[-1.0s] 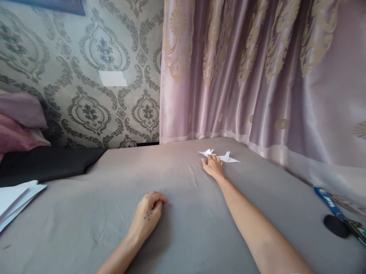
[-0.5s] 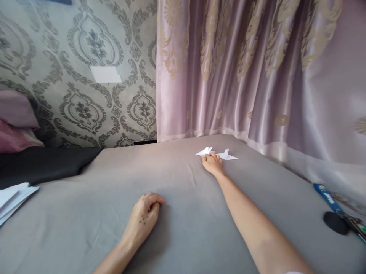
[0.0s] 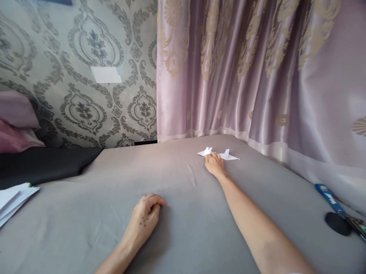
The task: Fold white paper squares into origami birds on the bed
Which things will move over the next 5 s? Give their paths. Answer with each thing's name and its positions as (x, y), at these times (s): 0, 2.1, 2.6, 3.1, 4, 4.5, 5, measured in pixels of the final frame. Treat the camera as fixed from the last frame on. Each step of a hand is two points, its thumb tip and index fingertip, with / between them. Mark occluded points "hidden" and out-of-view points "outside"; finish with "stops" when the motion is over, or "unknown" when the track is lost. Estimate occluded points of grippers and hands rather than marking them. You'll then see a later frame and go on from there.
white paper square: hidden outside outside outside (148, 234) (152, 218) (147, 210)
right hand: (204, 160)/(206, 156) (177, 210)/(175, 197) (181, 208)/(176, 195) (178, 209)/(176, 195) (175, 221)/(168, 214) (173, 218)/(173, 224) (180, 215)/(180, 222)

